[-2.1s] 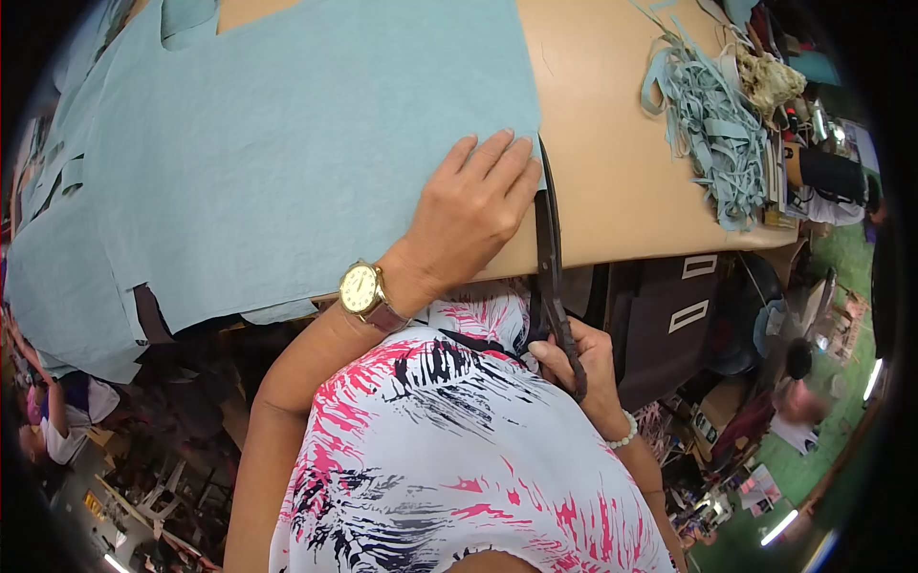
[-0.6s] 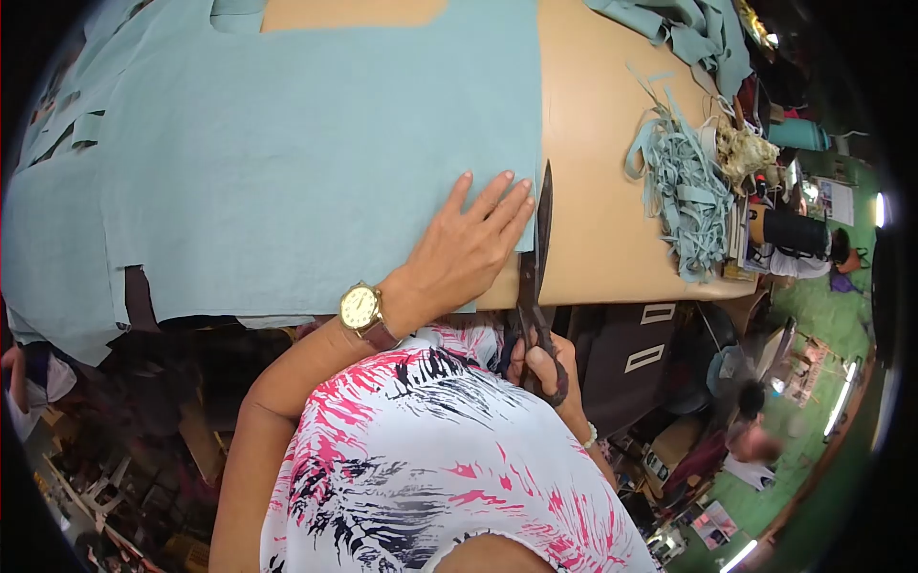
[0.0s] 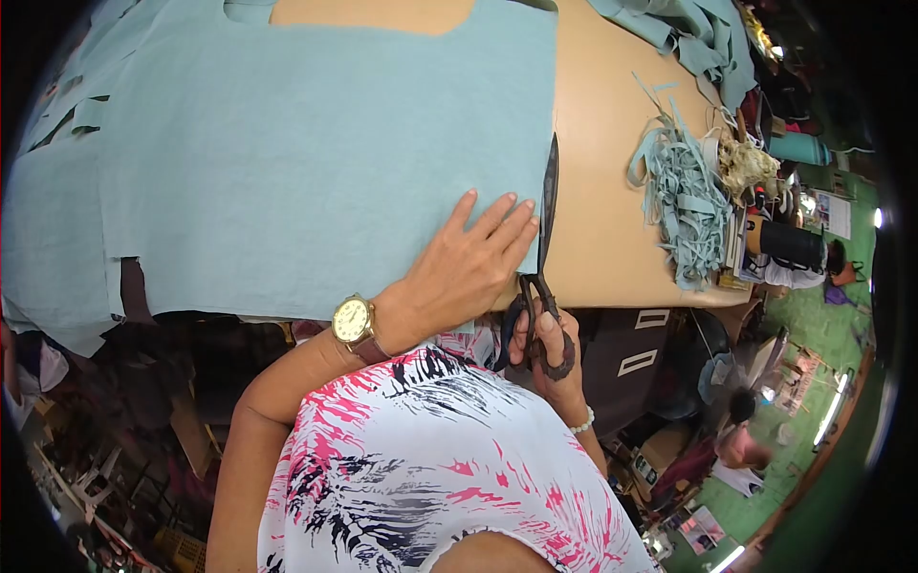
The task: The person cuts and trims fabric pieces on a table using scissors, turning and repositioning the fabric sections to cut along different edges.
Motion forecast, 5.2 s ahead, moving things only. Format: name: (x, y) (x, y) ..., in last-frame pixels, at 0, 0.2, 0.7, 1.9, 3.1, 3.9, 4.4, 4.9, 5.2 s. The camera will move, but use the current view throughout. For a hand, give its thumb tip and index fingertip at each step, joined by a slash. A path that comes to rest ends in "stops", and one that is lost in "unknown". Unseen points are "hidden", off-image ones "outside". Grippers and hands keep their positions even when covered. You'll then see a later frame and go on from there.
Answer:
large black fabric scissors: (539, 258) (538, 261) (538, 267) (554, 241) (553, 221) (563, 189) (568, 170) (573, 141) (574, 144)
large light teal fabric panel: (337, 165) (336, 167) (339, 171) (342, 152) (332, 148) (325, 146) stops
left hand: (504, 263)/(529, 220) (499, 261)/(528, 220) (495, 261)/(527, 219) (488, 263)/(538, 218) (482, 259)/(533, 218) (477, 262)/(528, 219) (475, 266)/(527, 223) stops
right hand: (543, 313)/(524, 334) (535, 312)/(523, 333) (521, 316)/(522, 336) (551, 274)/(534, 300) (546, 247)/(535, 279) (555, 210)/(546, 254) (559, 194)/(555, 237) (571, 154)/(556, 196) (562, 157)/(557, 200)

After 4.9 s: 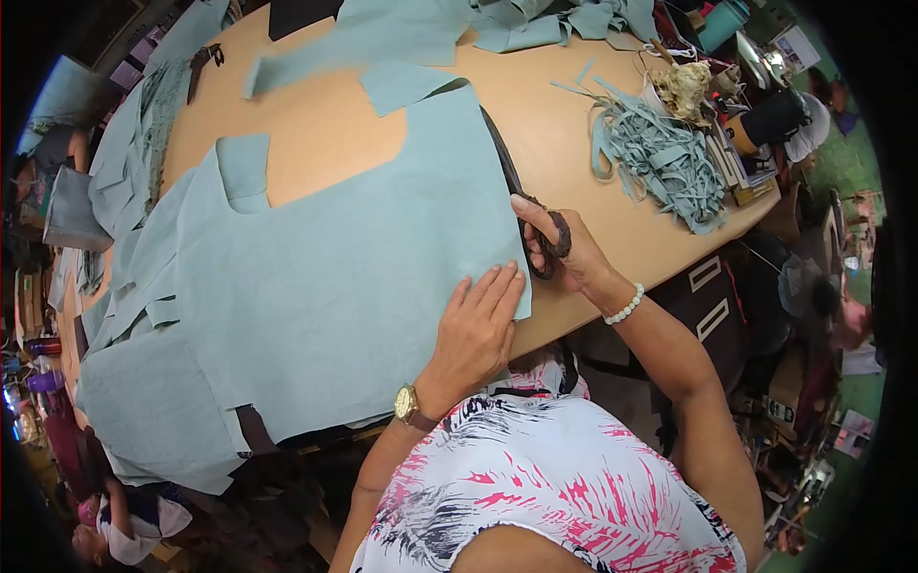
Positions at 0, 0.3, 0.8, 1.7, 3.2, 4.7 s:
large light teal fabric panel: (353, 289) (354, 288) (353, 290) (404, 257) (359, 259) (364, 267)
left hand: (501, 322)/(520, 275) (500, 322)/(520, 274) (501, 329)/(520, 280) (453, 47)/(455, 34) (473, 161)/(467, 153) (485, 181)/(480, 170)
right hand: (518, 202)/(530, 237) (514, 208)/(532, 240) (506, 185)/(524, 219) (508, 199)/(534, 230) (536, 211)/(544, 228) (524, 181)/(530, 213)

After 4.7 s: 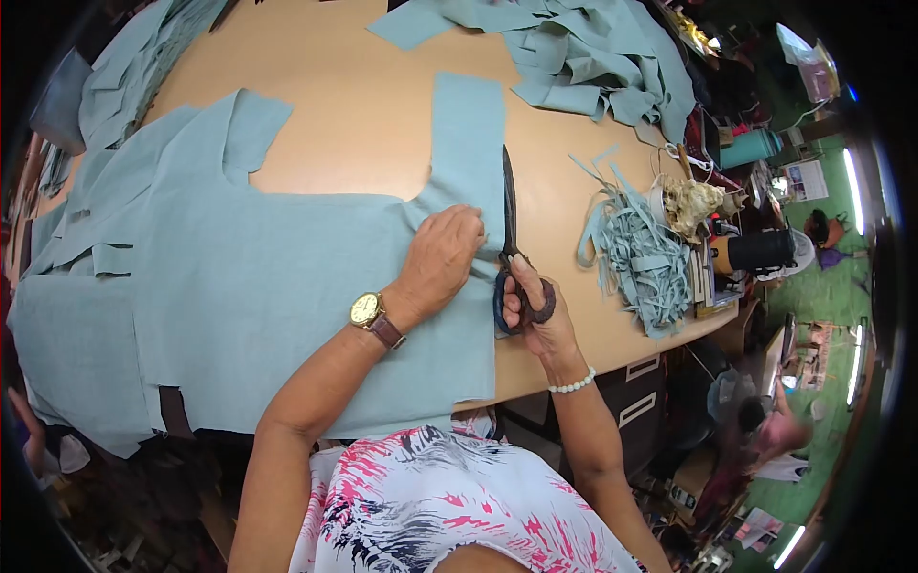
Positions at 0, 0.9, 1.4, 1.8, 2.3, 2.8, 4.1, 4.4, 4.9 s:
large black fabric scissors: (511, 244) (514, 237) (515, 216) (517, 209) (517, 214) (519, 214) (518, 199) (518, 201) (523, 251)
large light teal fabric panel: (330, 286) (331, 284) (326, 285) (325, 285) (323, 287) (325, 286) (325, 287) (325, 288) (372, 326)
left hand: (479, 240)/(478, 227) (478, 239)/(481, 222) (481, 240)/(478, 235) (480, 244)/(479, 237) (479, 245)/(480, 238) (481, 246)/(479, 238) (481, 250)/(481, 242) (481, 250)/(481, 243) (448, 139)/(405, 113)
right hand: (518, 257)/(511, 286) (524, 245)/(514, 279) (523, 217)/(514, 253) (526, 211)/(514, 247) (516, 222)/(513, 253) (526, 215)/(514, 252) (525, 206)/(516, 243) (523, 209)/(516, 243) (522, 277)/(520, 298)

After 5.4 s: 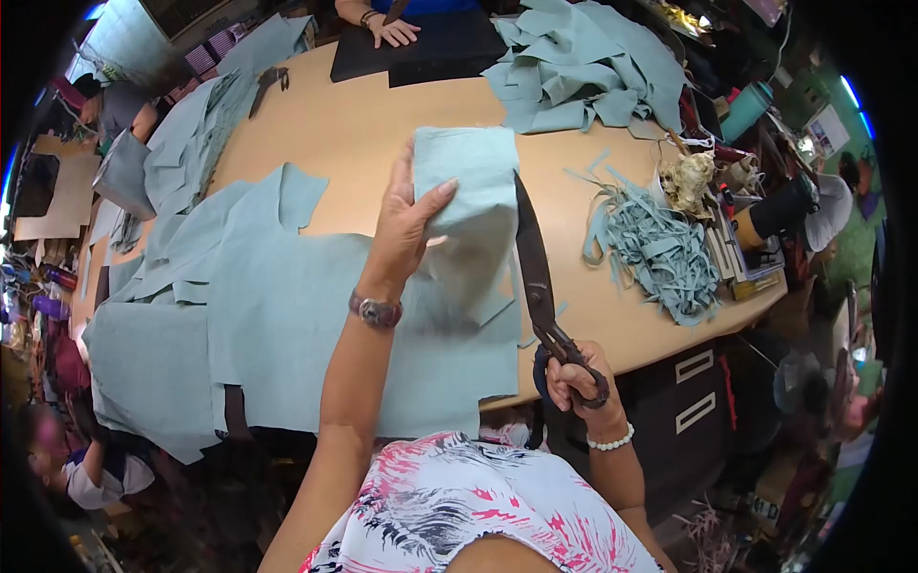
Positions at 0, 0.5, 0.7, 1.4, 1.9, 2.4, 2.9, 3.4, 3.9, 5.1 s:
large black fabric scissors: (545, 322) (523, 348) (525, 349) (521, 336) (523, 336) (521, 333) (519, 318) (515, 313) (511, 302) (501, 311)
large light teal fabric panel: (409, 337) (414, 355) (416, 355) (426, 358) (430, 352) (431, 346) (355, 322) (354, 313) (357, 298) (322, 311)
left hand: (451, 183)/(426, 136) (457, 259)/(427, 190) (458, 263)/(427, 188) (465, 275)/(432, 193) (469, 270)/(436, 193) (472, 267)/(439, 188) (474, 278)/(449, 201) (474, 275)/(453, 204) (475, 262)/(455, 198) (448, 280)/(427, 208)
right hand: (556, 368)/(560, 378) (530, 413)/(532, 407) (538, 418)/(530, 407) (529, 416)/(524, 396) (520, 407)/(524, 395) (512, 397)/(524, 393) (512, 382)/(520, 374) (508, 366)/(514, 366) (500, 349)/(513, 355) (494, 381)/(499, 361)

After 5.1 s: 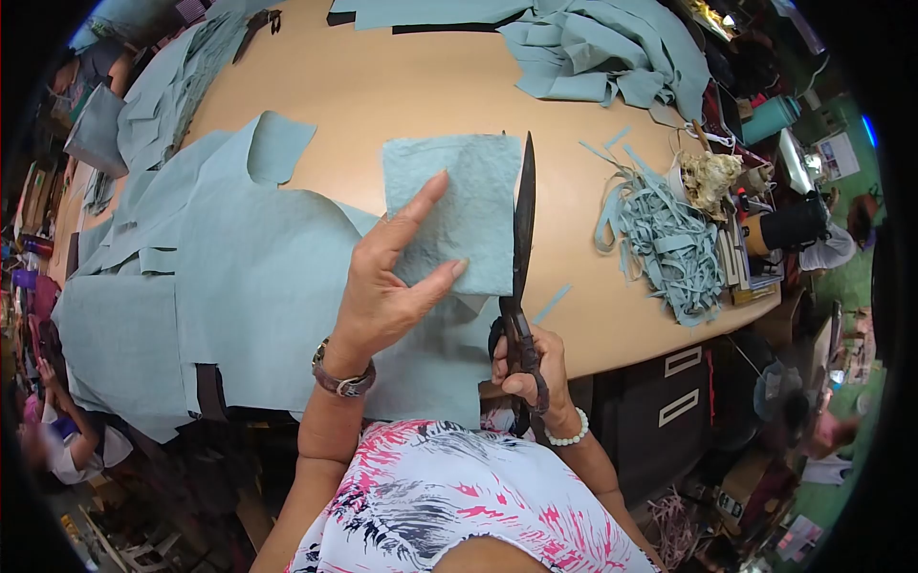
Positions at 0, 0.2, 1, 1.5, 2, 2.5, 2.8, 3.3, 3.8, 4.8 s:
large black fabric scissors: (512, 304) (512, 306) (514, 307) (514, 295) (581, 191) (562, 162) stops
large light teal fabric panel: (301, 301) (301, 305) (314, 302) (324, 311) (348, 329) (325, 341) (331, 349) (365, 326) (273, 354) (347, 276)
thin teal fabric trimming: (551, 304) (551, 304) (551, 304) (551, 304) (551, 304) (470, 212) (412, 278) (701, 166) hidden hidden
left hand: (457, 267)/(439, 177) (456, 274)/(442, 181) (464, 270)/(444, 176) (465, 277)/(449, 181) (301, 245)/(309, 171) (257, 247)/(285, 189) (283, 240)/(306, 188) (307, 238)/(329, 190) (409, 278)/(430, 206) (267, 302)/(266, 301)
right hand: (500, 387)/(502, 355) (499, 387)/(501, 356) (493, 381)/(512, 367) (487, 372)/(513, 364) (574, 235)/(601, 239) (483, 226)/(482, 210) (420, 278)/(418, 261) (707, 169)/(705, 165) (516, 244)/(516, 190) (655, 213)/(649, 203)

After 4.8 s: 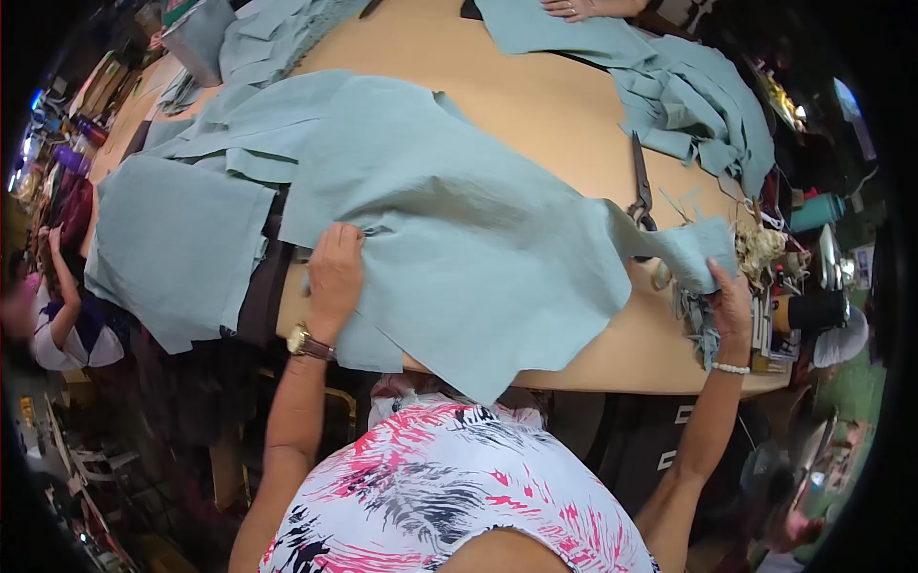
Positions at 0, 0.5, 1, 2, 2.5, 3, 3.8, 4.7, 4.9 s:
large black fabric scissors: (643, 198) (643, 198) (643, 198) (643, 198) (643, 198) (643, 198) (643, 239) (602, 319) (601, 312)
large light teal fabric panel: (452, 236) (409, 160) (389, 173) (371, 120) (421, 138) (441, 114) (401, 131) (342, 139) (361, 138)
left hand: (357, 239)/(356, 237) (324, 30)/(327, 28) (354, 90)/(329, 69) (357, 82)/(312, 81) (396, 109)/(382, 93) (418, 44)/(415, 28) (325, 135)/(319, 125) (274, 67)/(269, 41) (361, 154)/(350, 127)
right hand: (714, 261)/(709, 253) (614, 304)/(614, 293) (510, 165)/(533, 141) (475, 93)/(448, 75) (588, 173)/(601, 159) (654, 203)/(664, 188) (630, 266)/(641, 267) (589, 362)/(609, 368) (587, 358)/(606, 364)

